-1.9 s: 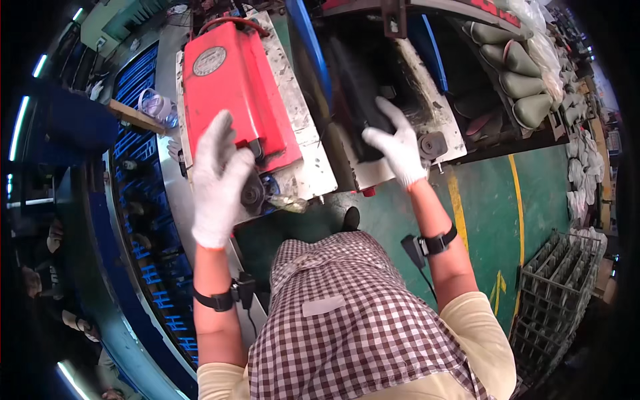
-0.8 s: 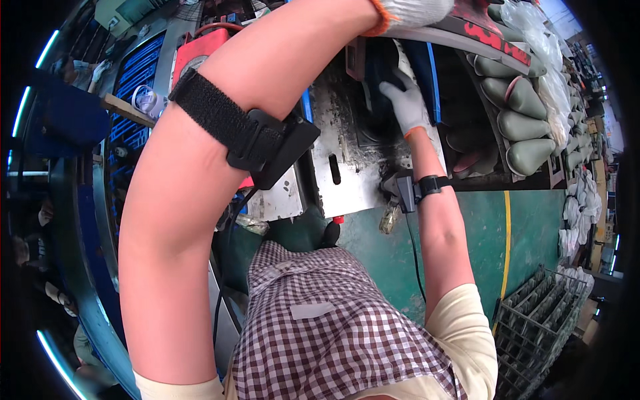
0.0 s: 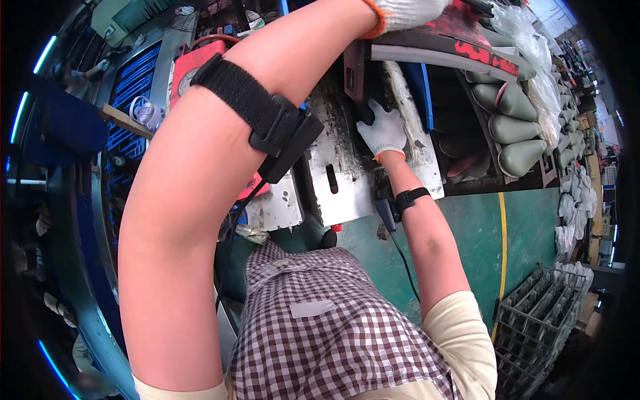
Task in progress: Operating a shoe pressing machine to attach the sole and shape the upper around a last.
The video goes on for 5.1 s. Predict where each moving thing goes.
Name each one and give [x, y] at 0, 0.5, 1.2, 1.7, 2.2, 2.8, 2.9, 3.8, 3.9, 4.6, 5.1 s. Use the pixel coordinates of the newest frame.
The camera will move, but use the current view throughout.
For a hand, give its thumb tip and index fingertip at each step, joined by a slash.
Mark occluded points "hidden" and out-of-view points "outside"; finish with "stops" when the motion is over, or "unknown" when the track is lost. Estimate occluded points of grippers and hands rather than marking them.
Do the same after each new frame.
black leather shoe on a last: [370, 98] [370, 140] hidden hidden hidden hidden hidden hidden hidden hidden hidden
black leather shoe on a last: hidden hidden hidden hidden hidden hidden hidden hidden hidden [202, 136] [222, 172]
red press lid with black handle: [445, 42] [417, 68] [363, 92] [359, 95] [350, 97] stops
red press lid with metal handle: [198, 68] [198, 68] [198, 68] [198, 68] [198, 68] [178, 143] [181, 143] [192, 144] [194, 141] [148, 105] [117, 112]
dark locking lever with brass handle: [383, 210] [383, 210] [394, 203] [410, 195] [400, 196] stops
silver locking lever with brass handle: [250, 235] [250, 235] [250, 235] [250, 235] [250, 235] [238, 221] [237, 221] [224, 231] [223, 232] [197, 239] [197, 239]
left hand: outside [448, 59]/[456, 36] [391, 171]/[398, 161] [383, 174]/[397, 164] [213, 201]/[211, 190] [245, 197]/[232, 189] [246, 197]/[233, 190] [245, 195]/[237, 190] [244, 193]/[237, 188] [113, 89]/[101, 59] [121, 194]/[100, 179]
right hand: [362, 125]/[373, 101] [365, 134]/[384, 112] [411, 219]/[389, 213] [443, 201]/[426, 199] [278, 213]/[278, 208] [247, 232]/[256, 218] [246, 231]/[256, 218] [212, 252]/[230, 267] [216, 253]/[235, 263] [201, 159]/[215, 124] [252, 182]/[243, 163]

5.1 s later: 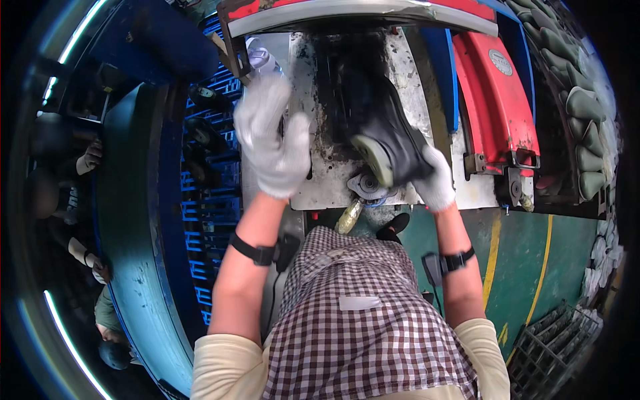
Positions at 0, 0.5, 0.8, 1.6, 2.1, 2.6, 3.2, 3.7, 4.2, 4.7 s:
black leather shoe on a last: [385, 130] [326, 225] [309, 238] [305, 240] [305, 231] [296, 208] [269, 223] [247, 219] [214, 207] [193, 199]
left hand: [302, 113]/[285, 80] [282, 175]/[303, 140] [286, 202]/[287, 152] [246, 177]/[260, 174] [242, 182]/[255, 162] [256, 179]/[274, 160] [257, 206]/[275, 198] [254, 231]/[262, 218] [219, 205]/[206, 206] [213, 215]/[197, 222]
right hand: [424, 148]/[407, 128] [395, 214]/[370, 214] [384, 214]/[359, 220] [375, 215]/[354, 219] [370, 212]/[341, 226] [337, 190]/[304, 204] [300, 197]/[292, 215] [299, 221]/[294, 196] [363, 174]/[361, 167] [360, 174]/[358, 166]

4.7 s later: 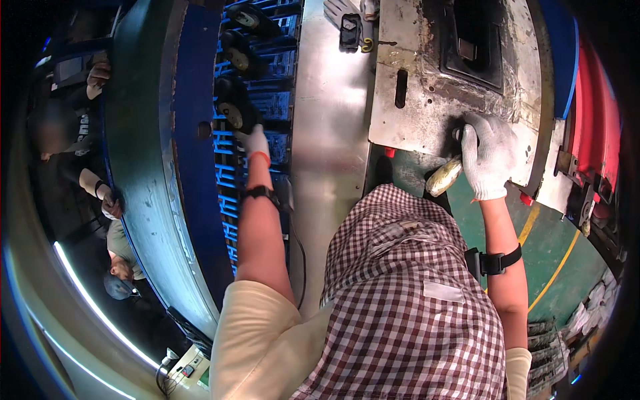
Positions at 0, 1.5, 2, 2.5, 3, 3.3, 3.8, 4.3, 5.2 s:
black leather shoe on a last: [236, 104] [222, 85] stops
black leather shoe on a last: hidden [251, 210] [251, 211] [380, 96] [481, 12] [482, 12] hidden hidden hidden
red press lid with metal handle: hidden hidden hidden hidden hidden hidden [512, 11] [472, 5] [471, 3]
silver locking lever with brass handle: [455, 160] [455, 160] [455, 160] [455, 160] [455, 160] [455, 160] [455, 160] [462, 157] [524, 190]
left hand: [258, 124]/[236, 130] [237, 206]/[245, 211] [246, 213]/[253, 208] [363, 154]/[363, 118] outside unknown
right hand: [471, 127]/[470, 116] [480, 125]/[481, 118] [480, 125]/[481, 117] [403, 169]/[412, 104] [458, 32]/[473, 7] [454, 36]/[472, 14] [512, 154]/[519, 148] [434, 174]/[416, 156] [590, 221]/[586, 223]

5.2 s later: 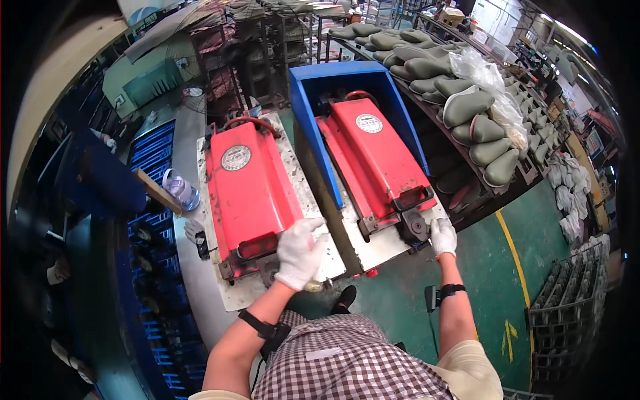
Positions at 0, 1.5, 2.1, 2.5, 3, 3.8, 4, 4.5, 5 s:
black leather shoe on a last: hidden [355, 219] [268, 285] [252, 295] [238, 303] [227, 309] [221, 309] [219, 318] [224, 319]
left hand: [322, 237]/[319, 223] [293, 172]/[288, 164] [193, 256]/[216, 245] [180, 274]/[196, 262] [180, 296]/[196, 286] [179, 303]/[190, 293] [173, 297]/[182, 290] [183, 301]/[178, 294] [186, 300]/[182, 296]
right hand: [434, 219]/[437, 222] [394, 231]/[376, 226] [308, 274]/[282, 294] [284, 286]/[256, 308] [256, 297]/[231, 314] [255, 309]/[232, 324] [272, 272]/[246, 281] [249, 335]/[247, 295] [248, 318]/[248, 298]

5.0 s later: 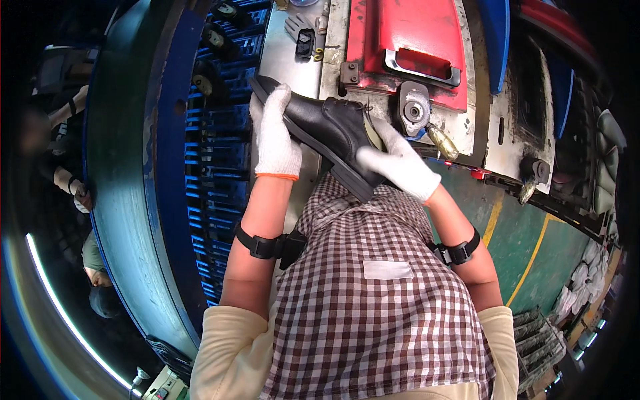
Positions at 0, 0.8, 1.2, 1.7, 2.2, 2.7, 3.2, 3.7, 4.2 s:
black leather shoe on a last: [322, 132] [324, 141] [320, 148] [301, 149] [305, 144] [292, 150] [234, 150] [204, 130] [208, 128]
left hand: [280, 88]/[271, 83] [275, 93]/[280, 93] [268, 97]/[282, 99] [231, 108]/[264, 89] [251, 122]/[272, 104] [274, 168]/[289, 145] [235, 153]/[216, 151] [205, 125]/[179, 131] [194, 217]/[202, 227]
right hand: [364, 144]/[363, 120] [360, 128]/[352, 126] [356, 131]/[344, 128] [344, 145]/[323, 158] [331, 177]/[320, 146] [317, 163]/[307, 148] [426, 124]/[428, 104] stops

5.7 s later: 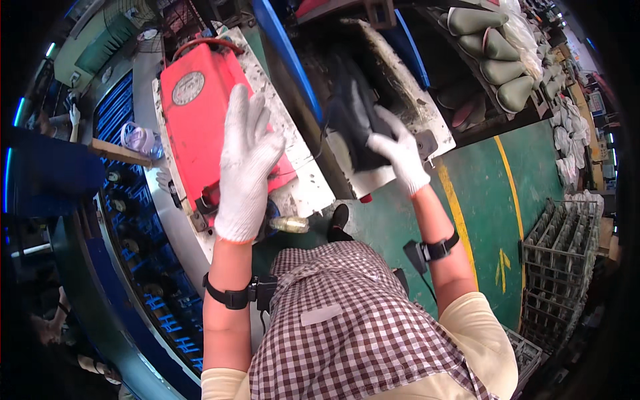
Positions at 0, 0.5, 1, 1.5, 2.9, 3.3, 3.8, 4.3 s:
black leather shoe on a last: [355, 112] [363, 68] [360, 74] hidden hidden hidden hidden hidden
red press lid with black handle: [345, 8] [345, 8] outside [360, 48] [341, 71] stops
red press lid with metal handle: [208, 115] [208, 115] [208, 115] [208, 115] [208, 115] [170, 164] [175, 166] [176, 167]
silver locking lever with brass handle: [276, 220] [276, 220] [276, 220] [276, 220] [276, 220] [225, 252] stops
left hand: [275, 133]/[243, 93] [318, 1]/outside outside [413, 86]/[428, 56] [218, 206]/[216, 190] [242, 208]/[226, 207] [243, 205]/[228, 199] [244, 204]/[230, 200]
right hand: [370, 141]/[376, 110] [361, 90]/[363, 67] [359, 100]/[362, 70] [417, 156]/[428, 150] [318, 197]/[319, 203] [247, 247]/[257, 235] [256, 243]/[262, 230] [256, 243]/[262, 231]

